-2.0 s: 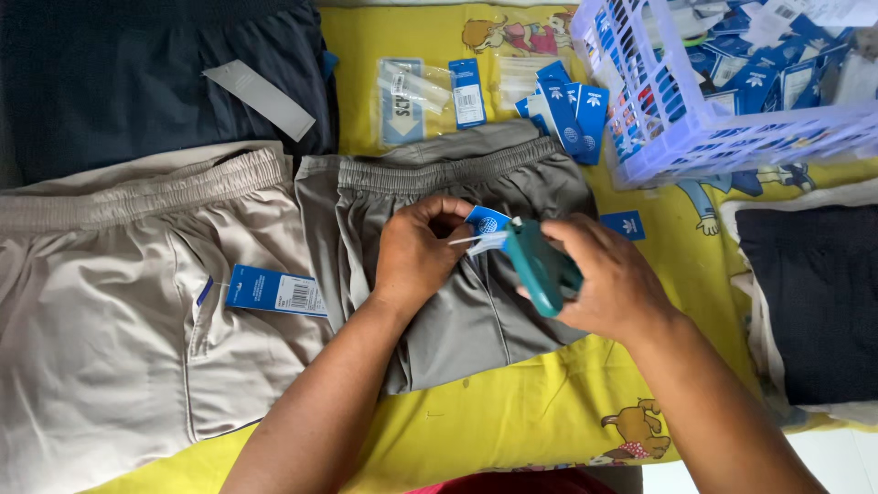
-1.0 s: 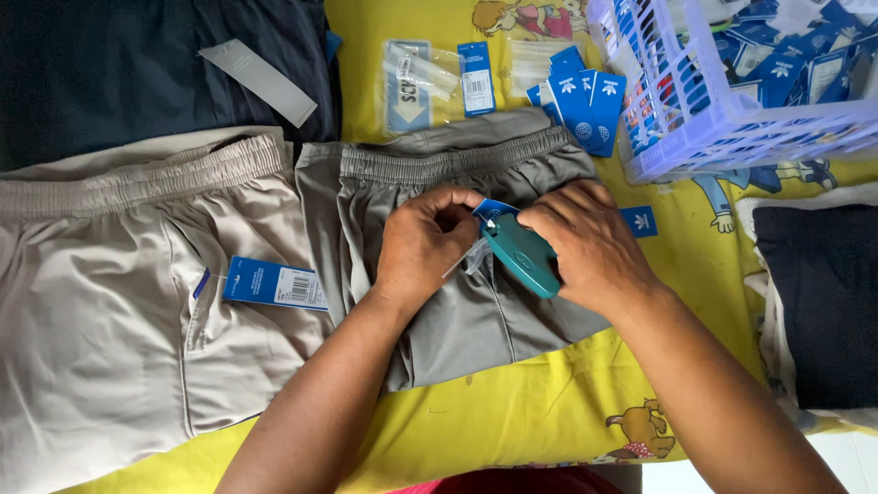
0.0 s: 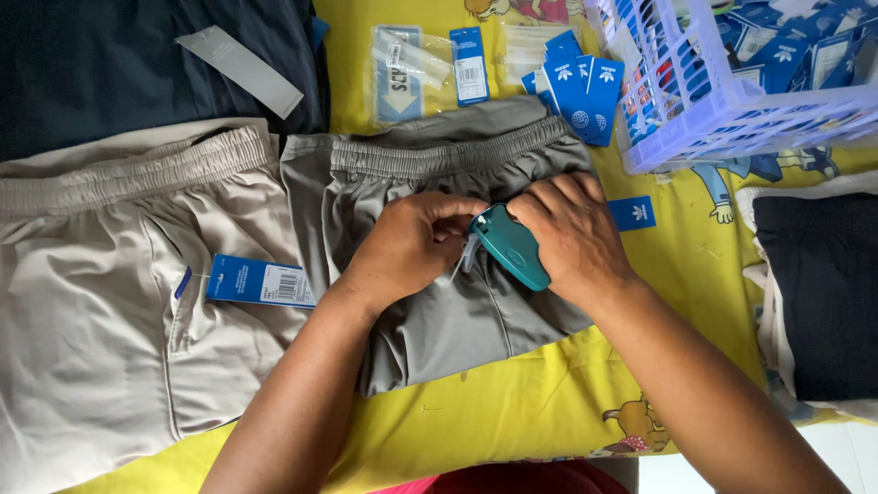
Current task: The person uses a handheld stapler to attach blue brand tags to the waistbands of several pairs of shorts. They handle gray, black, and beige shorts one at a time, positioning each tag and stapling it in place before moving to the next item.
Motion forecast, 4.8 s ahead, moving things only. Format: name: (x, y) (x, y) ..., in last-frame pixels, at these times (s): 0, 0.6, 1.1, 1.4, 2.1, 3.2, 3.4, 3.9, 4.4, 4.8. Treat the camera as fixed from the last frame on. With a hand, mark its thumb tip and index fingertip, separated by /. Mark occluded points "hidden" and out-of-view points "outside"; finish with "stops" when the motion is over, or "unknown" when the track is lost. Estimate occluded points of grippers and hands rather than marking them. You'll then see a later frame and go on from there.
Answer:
green tagging gun: (512, 247) (515, 248) (522, 248) (543, 248) (574, 227) (577, 210) (577, 211) (572, 213) (581, 213) (590, 211)
blue brand tag: (481, 215) (485, 216) (488, 218) (493, 222) (518, 202) (519, 210) (514, 208) (505, 192) stops
left hand: (456, 236)/(487, 203) (449, 240)/(494, 203) (470, 242)/(495, 208) (484, 250)/(498, 200) (502, 216)/(508, 194) (519, 220)/(495, 174) (514, 214)/(491, 162) (507, 219)/(453, 129) (484, 217)/(495, 214) (502, 215)/(508, 212)
right hand: (523, 213)/(514, 217) (538, 215)/(523, 225) (519, 218)/(526, 224) (504, 246)/(529, 228) (521, 231)/(535, 214) (524, 237)/(534, 223) (527, 237)/(538, 226) (527, 232)/(534, 225) (540, 235)/(552, 229) (550, 234)/(555, 214)

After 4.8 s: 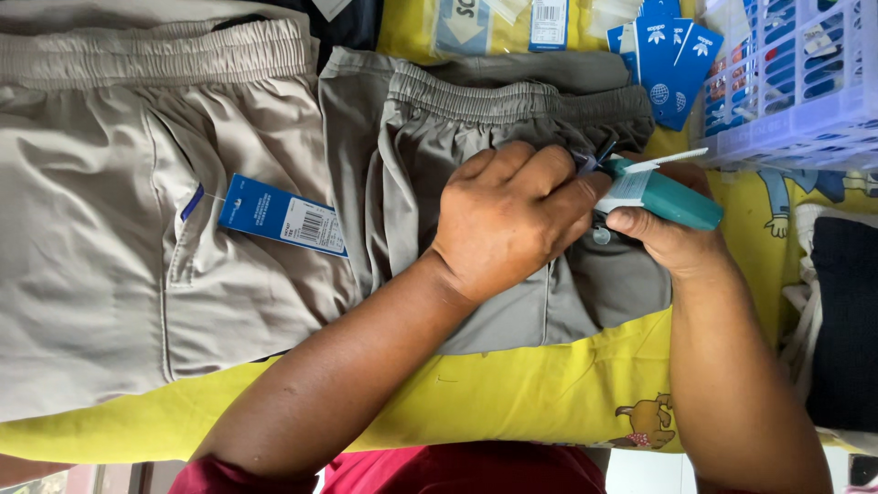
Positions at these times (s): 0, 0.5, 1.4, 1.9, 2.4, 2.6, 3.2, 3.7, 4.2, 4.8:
green tagging gun: (663, 196) (665, 197) (660, 206) (658, 209) (656, 211) (655, 212) (654, 209) (663, 214) (732, 202) (736, 220)
gray shorts: (498, 203) (503, 203) (510, 203) (507, 203) (504, 203) (504, 204) (501, 203) (510, 200) (508, 203) (529, 215)
blue brand tag: (601, 154) (606, 157) (594, 168) (597, 180) (603, 181) (601, 181) (601, 179) (575, 183) (559, 182) (555, 184)
left hand: (592, 184)/(599, 181) (601, 184)/(595, 182) (551, 155)/(547, 131) (587, 191)/(570, 84) (598, 196)/(563, 74) (596, 197)/(562, 74) (591, 191)/(572, 82) (559, 177)/(520, 57) (535, 172)/(556, 142) (482, 116)/(492, 97)
right hand: (611, 214)/(618, 192) (610, 215)/(612, 182) (599, 222)/(596, 187) (596, 221)/(597, 192) (585, 211)/(603, 194) (584, 204)/(592, 186) (584, 203)/(593, 189) (606, 209)/(624, 200) (695, 217)/(718, 181) (739, 251)/(767, 198)

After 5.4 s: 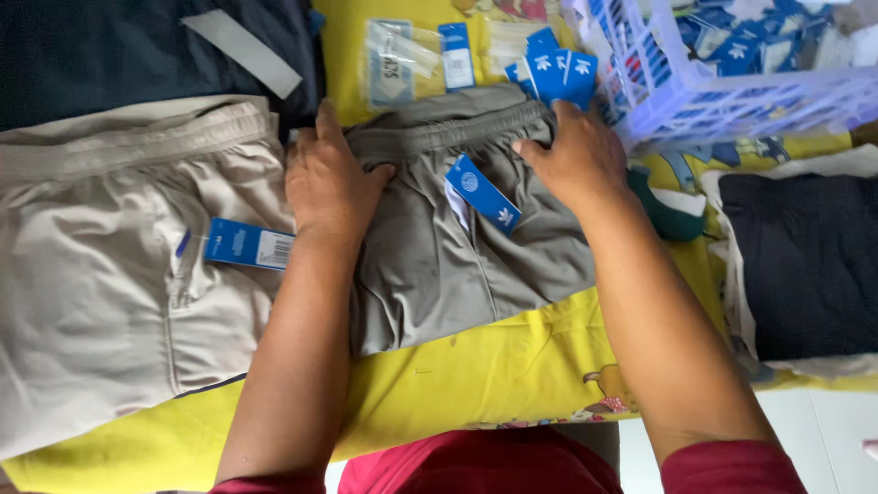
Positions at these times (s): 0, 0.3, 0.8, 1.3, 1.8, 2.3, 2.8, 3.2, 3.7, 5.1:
gray shorts: (466, 220) (456, 218) (468, 208) (454, 209) (463, 207) (449, 203) (264, 145) (198, 97) (176, 31) (182, 50)
blue brand tag: (483, 193) (483, 193) (496, 195) (493, 190) (502, 202) (480, 203) (283, 189) (148, 75) outside outside
blue brand tag: hidden (519, 78) (568, 49) (542, 49) (527, 71) (505, 83) outside outside outside outside
left hand: (389, 174)/(322, 106) (393, 174)/(368, 134) (408, 187)/(372, 143) (382, 202)/(328, 192) (394, 165)/(352, 105) (350, 171)/(373, 145) (21, 138)/(42, 46) outside outside outside/(121, 8)
right hand: (521, 138)/(559, 105) (530, 146)/(549, 114) (552, 110)/(563, 80) (505, 138)/(555, 80) (532, 149)/(547, 97) (527, 151)/(528, 97) (389, 71)/(371, 28) outside outside (158, 45)/(119, 37)

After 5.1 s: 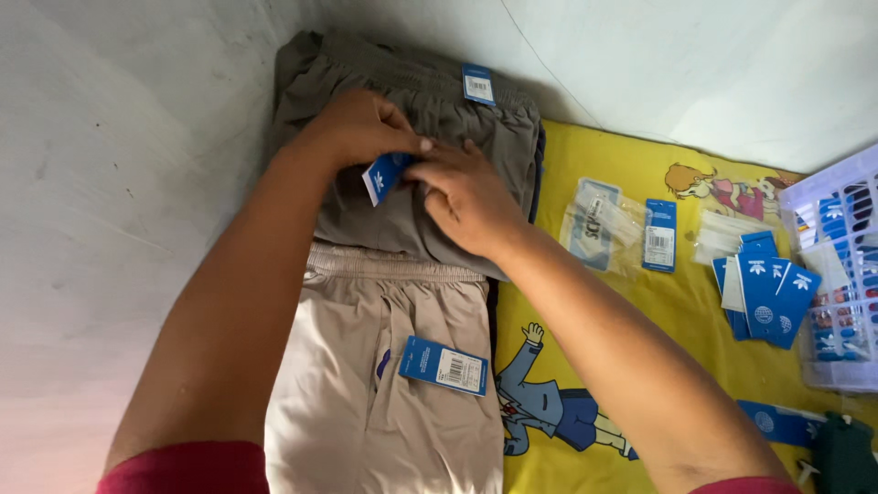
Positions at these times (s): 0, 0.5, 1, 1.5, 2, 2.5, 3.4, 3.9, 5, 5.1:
blue brand tag: (386, 176) (371, 171) (377, 158) (385, 176) (436, 205) stops
blue brand tag: (477, 85) (469, 87) (464, 98) (483, 114) (610, 219) (608, 231) (682, 265) (724, 299) stops
left hand: (433, 145)/(410, 152) (420, 126)/(390, 145) (413, 96)/(412, 116) (414, 131)/(410, 97) (463, 174)/(454, 114) (510, 224)/(478, 162) (598, 333)/(583, 270) (704, 391)/(701, 377) outside outside
right hand: (431, 190)/(404, 177) (476, 152)/(469, 111) (471, 167)/(467, 130) (483, 195)/(496, 148) (617, 246)/(616, 229) (623, 262)/(623, 243) (702, 295)/(703, 278) (846, 384)/(842, 373) outside outside

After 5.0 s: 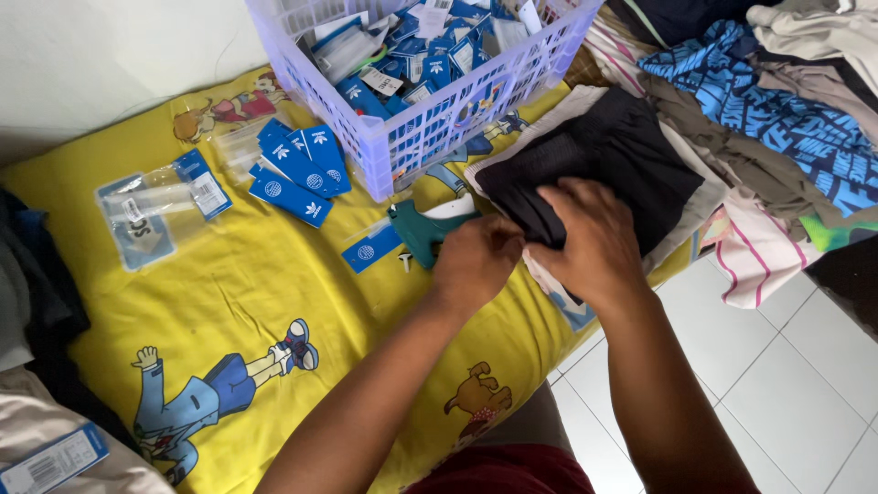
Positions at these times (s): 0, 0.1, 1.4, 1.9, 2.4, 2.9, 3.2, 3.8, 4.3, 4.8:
black shorts: (593, 178) (592, 178) (570, 212) (563, 214) (512, 235) (300, 304) (237, 322) (253, 314) stops
left hand: (518, 240)/(521, 230) (518, 238)/(521, 232) (537, 195)/(536, 202) (519, 205)/(525, 203) (448, 249)/(459, 239) (198, 339)/(208, 322) (118, 347)/(43, 331) (219, 332)/(219, 321) (257, 342)/(246, 332) (233, 338)/(243, 327)
right hand: (533, 250)/(543, 188) (541, 248)/(546, 196) (607, 157)/(638, 139) (614, 167)/(626, 159) (579, 174)/(597, 158) (373, 231)/(386, 203) (287, 262)/(304, 208) (255, 321)/(262, 317) (275, 300)/(272, 304) (281, 295)/(279, 301)

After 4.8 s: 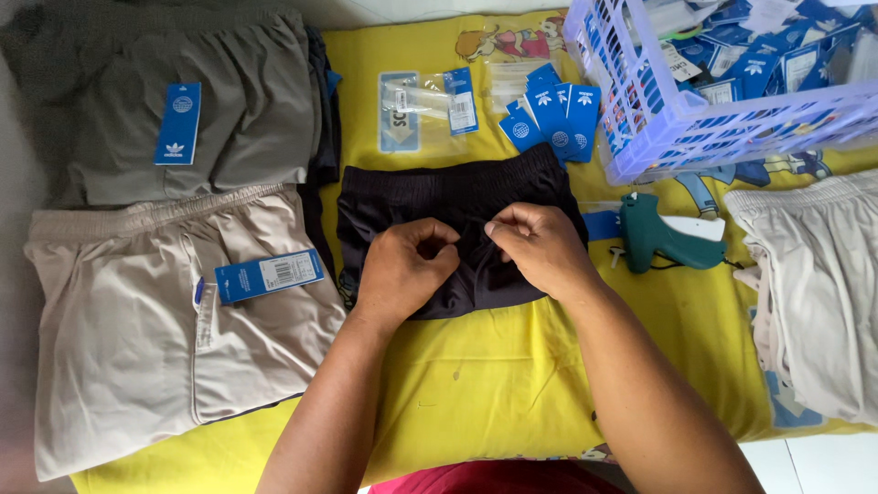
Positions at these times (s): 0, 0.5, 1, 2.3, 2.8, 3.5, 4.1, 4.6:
blue brand tag: (521, 132) (521, 132) (521, 132) (517, 107) (515, 120) (495, 183) (489, 247) (493, 249)
left hand: (452, 246)/(462, 240) (458, 244)/(461, 246) (452, 234)/(454, 232) (454, 235)/(457, 227) stops
right hand: (496, 229)/(489, 233) (490, 234)/(486, 234) (529, 136)/(535, 121) (515, 102)/(519, 87) (530, 97)/(531, 97) (505, 163)/(492, 137) (476, 232)/(470, 219) (475, 237)/(469, 218)

